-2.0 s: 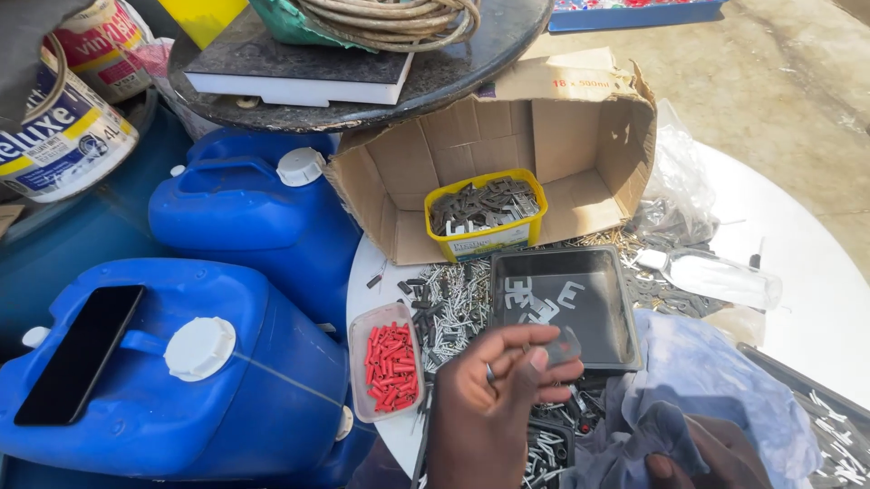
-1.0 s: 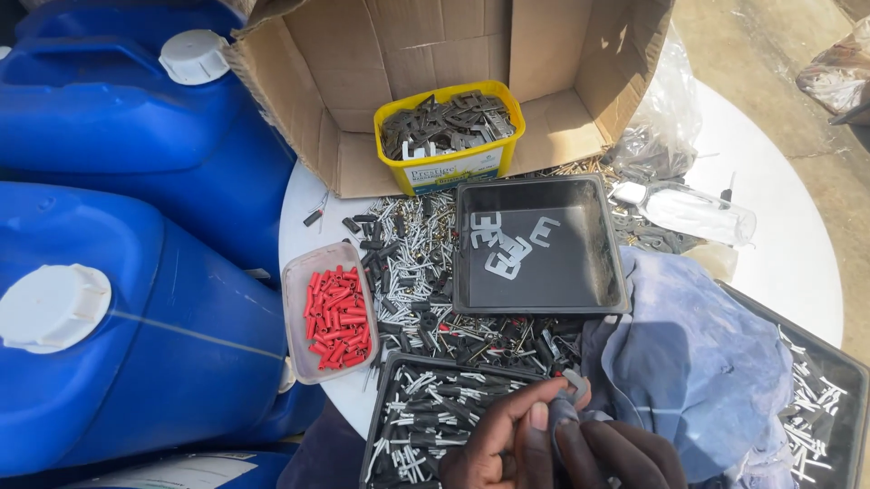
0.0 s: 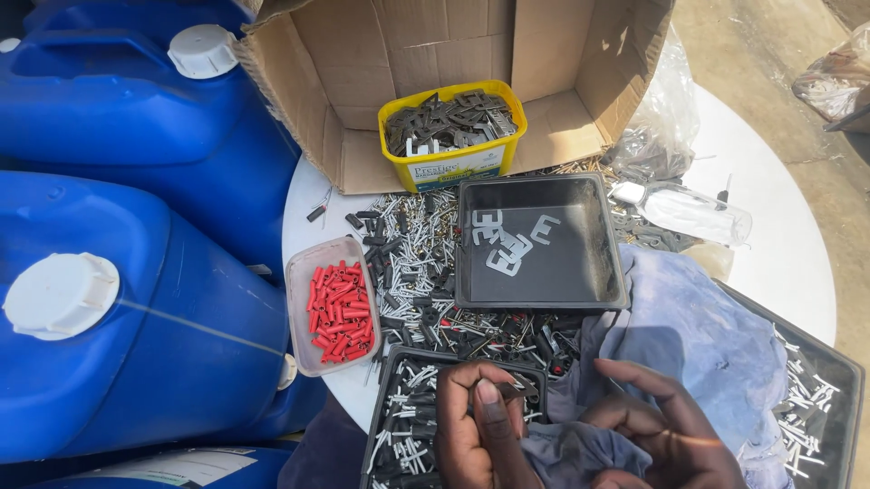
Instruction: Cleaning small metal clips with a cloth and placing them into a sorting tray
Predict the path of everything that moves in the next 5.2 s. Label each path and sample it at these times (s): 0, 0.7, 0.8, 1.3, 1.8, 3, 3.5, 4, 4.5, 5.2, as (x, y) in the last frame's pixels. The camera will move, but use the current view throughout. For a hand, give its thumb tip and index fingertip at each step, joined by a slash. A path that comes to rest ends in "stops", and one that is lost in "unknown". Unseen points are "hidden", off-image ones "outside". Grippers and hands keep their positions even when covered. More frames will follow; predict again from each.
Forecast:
small E-shaped metal clip: (510, 391) (585, 394) (594, 395) (589, 395) (579, 391) (596, 383) (599, 395) (597, 391) (588, 386) (586, 392)
blue-grey cloth: (673, 364) (680, 352) (680, 355) (691, 350) (693, 355) (696, 348) (702, 359) (699, 355) (695, 355) (706, 354)
left hand: (482, 387)/(514, 385) (557, 414)/(587, 388) (568, 424)/(598, 392) (575, 424)/(596, 389) (562, 408)/(584, 382) (575, 419)/(607, 374) (574, 428)/(602, 378) (567, 430)/(602, 384) (563, 427)/(595, 378) (566, 427)/(602, 388)
right hand: (602, 454)/(613, 380) (596, 431)/(601, 406) (601, 423)/(620, 399) (603, 421)/(625, 419) (615, 434)/(629, 420) (584, 416)/(602, 414) (596, 414)/(622, 421) (590, 411)/(612, 416) (579, 418)/(600, 417) (588, 411)/(613, 413)

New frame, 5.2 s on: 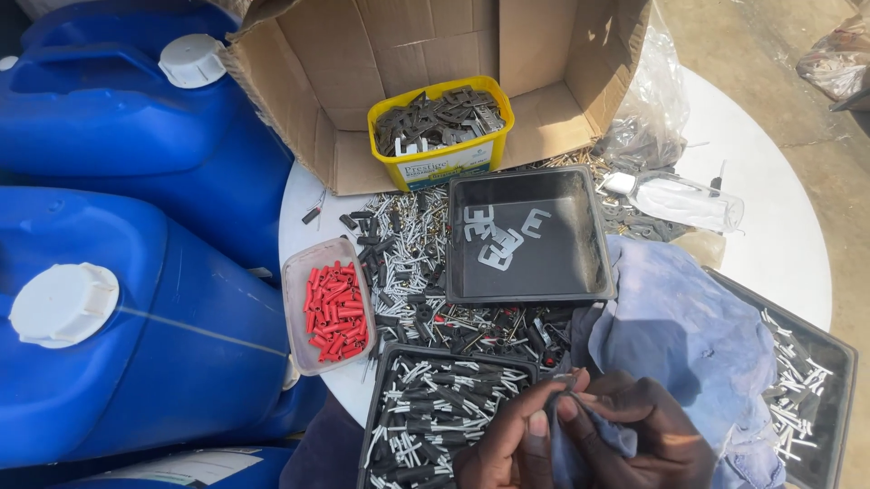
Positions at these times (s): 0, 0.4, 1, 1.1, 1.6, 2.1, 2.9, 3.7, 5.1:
small E-shaped metal clip: (560, 391) (598, 420) (559, 416) (561, 423) (546, 428) (543, 419) hidden (551, 412) hidden
blue-grey cloth: (676, 350) (673, 346) (663, 357) (665, 360) (672, 362) (661, 362) (672, 362) (671, 363) (670, 356)
left hand: (539, 425)/(577, 387) (568, 436)/(608, 407) (540, 425)/(565, 406) (539, 432)/(564, 409) (557, 428)/(575, 439) (525, 414)/(543, 420) (553, 428)/(566, 448) (522, 414)/(554, 404) (573, 441)/(605, 405)
right hand: (566, 410)/(589, 412) (609, 387)/(642, 400) (615, 428)/(619, 409) (607, 442)/(607, 418) (587, 420)/(581, 424) (640, 421)/(625, 416) (586, 439)/(580, 427) (606, 441)/(604, 423) (580, 428)/(604, 403)

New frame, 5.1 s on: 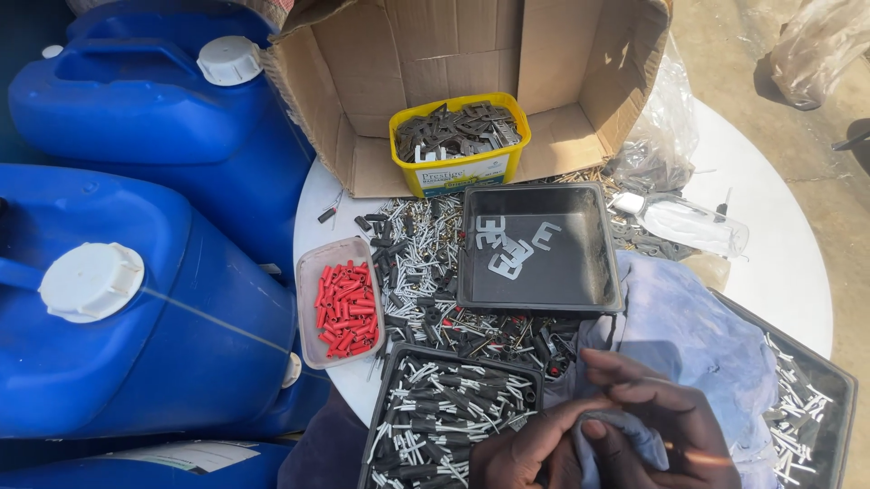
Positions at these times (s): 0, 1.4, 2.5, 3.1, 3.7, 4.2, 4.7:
small E-shaped metal clip: hidden (584, 410) (564, 401) (567, 404) (583, 410) (575, 407) (538, 401)
left hand: (581, 429)/(613, 398) (582, 422)/(590, 399) (558, 416)/(568, 390) (551, 426)/(573, 395) (562, 432)/(587, 398) (561, 437)/(579, 401) (525, 402)/(537, 375)
right hand: (586, 421)/(610, 398) (686, 396)/(667, 404) (559, 415)/(567, 402) (573, 419)/(575, 407) (569, 425)/(574, 411) (573, 426)/(573, 407) (640, 422)/(631, 387)

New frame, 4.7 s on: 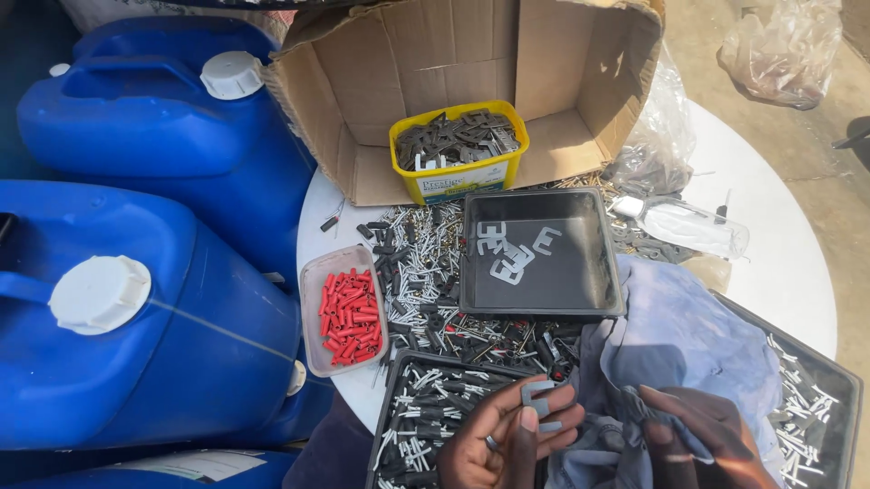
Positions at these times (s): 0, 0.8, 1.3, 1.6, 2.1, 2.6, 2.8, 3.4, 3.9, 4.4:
small E-shaped metal clip: (540, 405) (566, 414) (554, 410) (550, 396) (563, 400) (565, 412) (563, 408) (537, 401) (529, 388) (538, 408)
blue-grey cloth: (673, 364) (673, 364) (677, 364) (679, 366) (683, 364) (688, 378) (677, 372) (677, 375) (671, 369) (676, 379)
left hand: (526, 407)/(538, 379) (552, 417)/(550, 404) (553, 414)/(565, 385) (555, 416)/(573, 393) (547, 409)/(569, 397) (546, 406)/(557, 395) (550, 418)/(561, 403) (533, 421)/(558, 398) (527, 423)/(552, 388) (536, 433)/(557, 402)
right hand: (642, 424)/(631, 389) (619, 433)/(604, 398) (614, 427)/(607, 393) (557, 417)/(564, 398) (554, 421)/(557, 406) (560, 421)/(564, 407) (560, 419)/(564, 395) (536, 418)/(547, 413) (575, 426)/(580, 405) (539, 438)/(542, 425)

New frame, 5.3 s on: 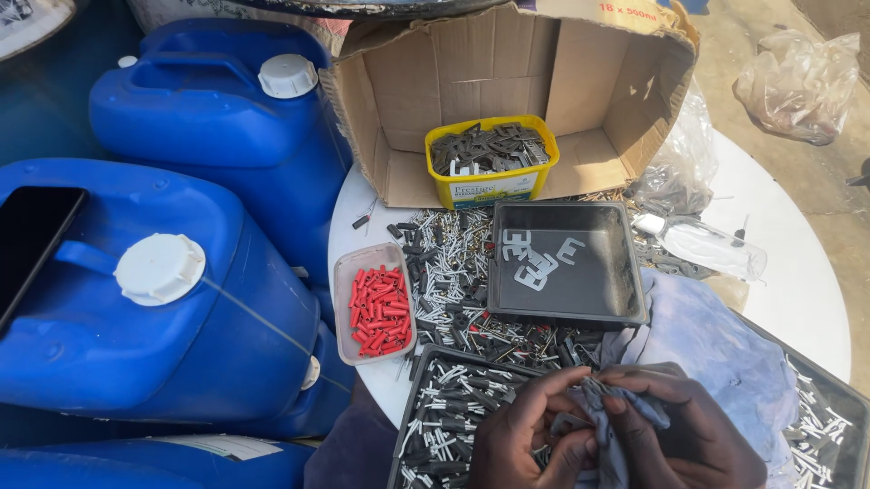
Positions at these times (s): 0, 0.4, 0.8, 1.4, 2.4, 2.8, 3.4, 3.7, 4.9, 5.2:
small E-shaped metal clip: (579, 397) (552, 382) (578, 372) (560, 372) (583, 383) (577, 396) (553, 418) (581, 396) (561, 376) (565, 383)
blue-grey cloth: (700, 364) (679, 356) (692, 345) (657, 347) (684, 349) (670, 350) (655, 359) (664, 353) (681, 348) (691, 349)
left hand: (584, 425)/(577, 373) (542, 387)/(547, 365) (571, 380)/(577, 337) (558, 376)/(549, 340) (571, 395)/(583, 375) (572, 398)/(569, 386) (540, 404)/(537, 404) (563, 391)/(562, 390) (551, 378)/(560, 365) (548, 390)/(557, 370)
right hand: (614, 392)/(619, 377) (604, 403)/(600, 379) (590, 396)/(592, 373) (582, 404)/(583, 378) (599, 393)/(607, 374) (597, 414)/(594, 389) (590, 449)/(585, 433) (642, 425)/(633, 405) (625, 397)/(630, 383) (599, 381)/(610, 382)

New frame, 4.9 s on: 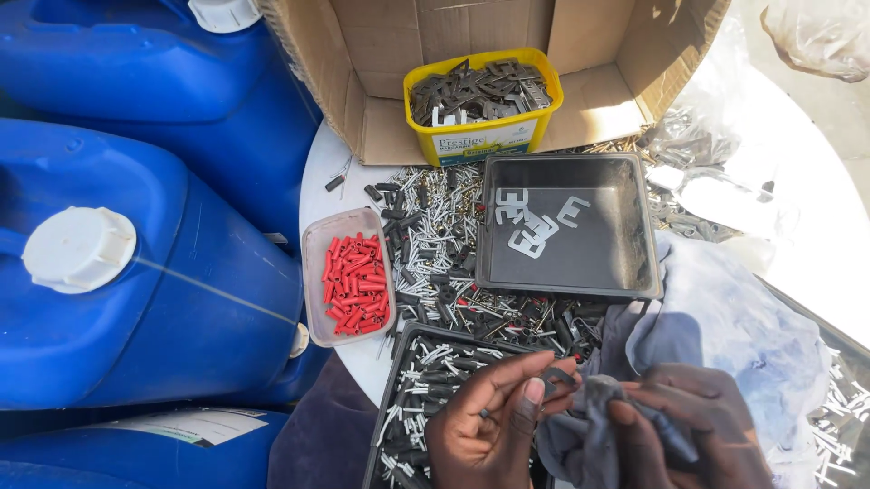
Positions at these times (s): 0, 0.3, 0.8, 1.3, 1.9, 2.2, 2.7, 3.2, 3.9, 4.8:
small E-shaped metal clip: (556, 380) (560, 394) (576, 393) (573, 391) (566, 369) (565, 375) (525, 372) (509, 373) (513, 378) (534, 397)
blue-grey cloth: (710, 346) (722, 347) (731, 346) (744, 357) (726, 355) (728, 352) (713, 347) (708, 360) (708, 359) (717, 366)
left hand: (543, 385)/(556, 364) (539, 403)/(550, 375) (555, 410)/(560, 387) (550, 384)/(558, 367) (548, 392)/(562, 345) (548, 400)/(564, 356) (517, 381)/(513, 336) (504, 380)/(521, 357) (499, 384)/(516, 369) (514, 391)/(545, 358)
right hand: (634, 405)/(642, 386) (602, 382)/(616, 384) (608, 385)/(618, 385) (635, 409)/(636, 392) (560, 398)/(562, 372) (557, 398)/(565, 381) (618, 380)/(621, 376) (520, 409)/(524, 388) (532, 422)/(537, 409) (551, 417)/(556, 407)

